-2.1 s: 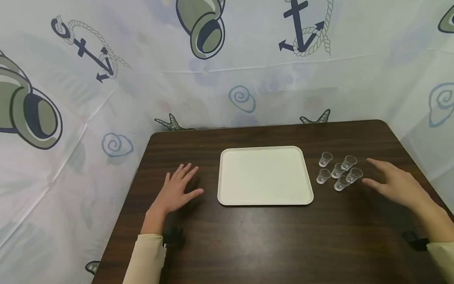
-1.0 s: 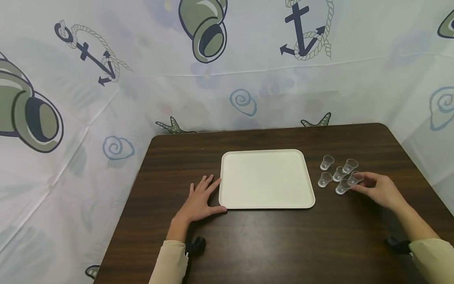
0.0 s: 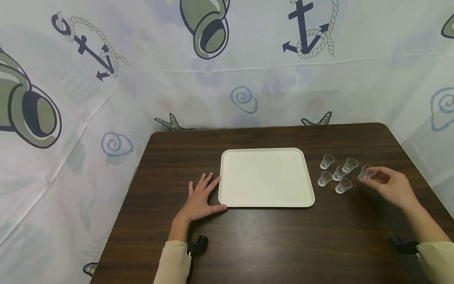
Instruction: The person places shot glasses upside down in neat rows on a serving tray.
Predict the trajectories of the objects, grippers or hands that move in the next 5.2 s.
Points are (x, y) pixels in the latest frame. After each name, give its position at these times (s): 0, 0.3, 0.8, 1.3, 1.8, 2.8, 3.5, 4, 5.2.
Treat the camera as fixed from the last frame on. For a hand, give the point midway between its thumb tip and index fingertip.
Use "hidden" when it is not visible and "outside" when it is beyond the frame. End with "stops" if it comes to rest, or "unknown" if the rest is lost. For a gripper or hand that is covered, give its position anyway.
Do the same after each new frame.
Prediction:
clear shot glass: (367, 173) (369, 163) (349, 150) (325, 149) (303, 157) (295, 156) hidden hidden (294, 157)
right hand: (358, 176) (361, 166) (343, 152) (319, 151) (299, 156) (291, 158) (287, 157) (286, 156) (352, 152)

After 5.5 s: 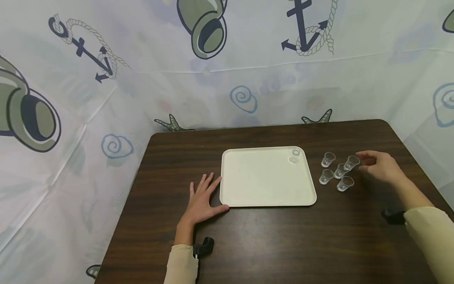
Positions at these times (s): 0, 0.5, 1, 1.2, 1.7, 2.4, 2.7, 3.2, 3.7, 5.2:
clear shot glass: (352, 163) (351, 163) (351, 163) (352, 163) (365, 158) (365, 148) (357, 146) (339, 149) (319, 155) hidden
right hand: (351, 161) (342, 165) (342, 164) (344, 164) (355, 159) (357, 151) (350, 147) (332, 149) (314, 156) (298, 168)

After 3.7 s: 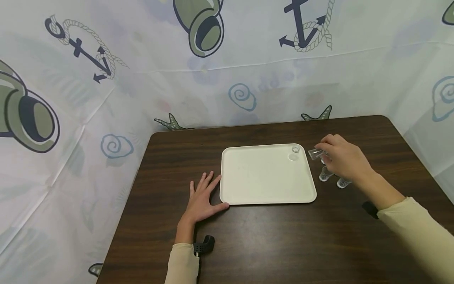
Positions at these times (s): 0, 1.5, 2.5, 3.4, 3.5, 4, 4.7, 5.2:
clear shot glass: (318, 152) hidden hidden (300, 167) stops
right hand: (313, 153) (298, 166) (295, 166) (292, 162) (295, 160) (328, 146) (339, 168) (335, 169)

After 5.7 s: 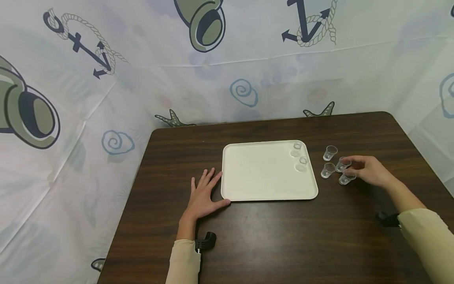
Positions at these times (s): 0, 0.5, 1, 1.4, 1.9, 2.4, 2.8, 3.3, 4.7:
clear shot glass: (343, 164) (344, 165) (353, 158) (355, 154) (353, 145) (338, 142) (319, 141) (294, 144) hidden
right hand: (336, 166) (337, 166) (344, 161) (347, 157) (349, 149) (333, 143) (313, 142) (289, 145) (276, 152)

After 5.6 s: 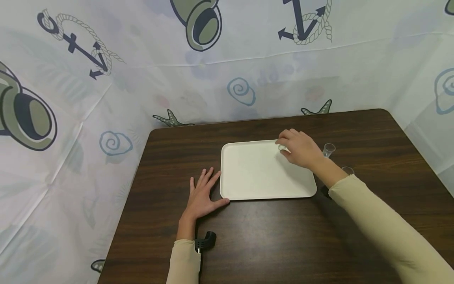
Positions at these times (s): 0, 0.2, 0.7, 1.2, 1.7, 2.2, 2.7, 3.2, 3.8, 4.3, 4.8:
clear shot glass: (328, 150) (328, 150) (328, 150) (328, 150) (328, 150) (328, 150) (333, 146) (340, 138) (329, 131) (313, 133) (293, 148)
right hand: (273, 148) (279, 142) (312, 136) (327, 144) (319, 152) (319, 152) (324, 148) (331, 140) (323, 132) (305, 134) (287, 148)

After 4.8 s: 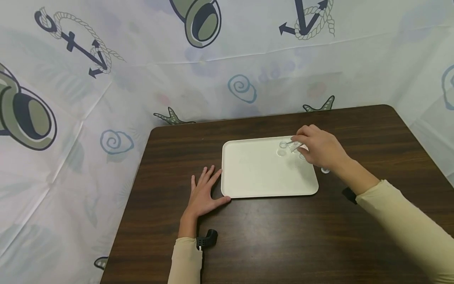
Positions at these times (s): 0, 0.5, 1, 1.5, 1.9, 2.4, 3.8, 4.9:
clear shot glass: (295, 145) hidden hidden hidden hidden (287, 159) stops
right hand: (289, 146) (283, 154) (283, 161) (280, 159) (276, 158) (276, 158) (348, 166) (338, 174)

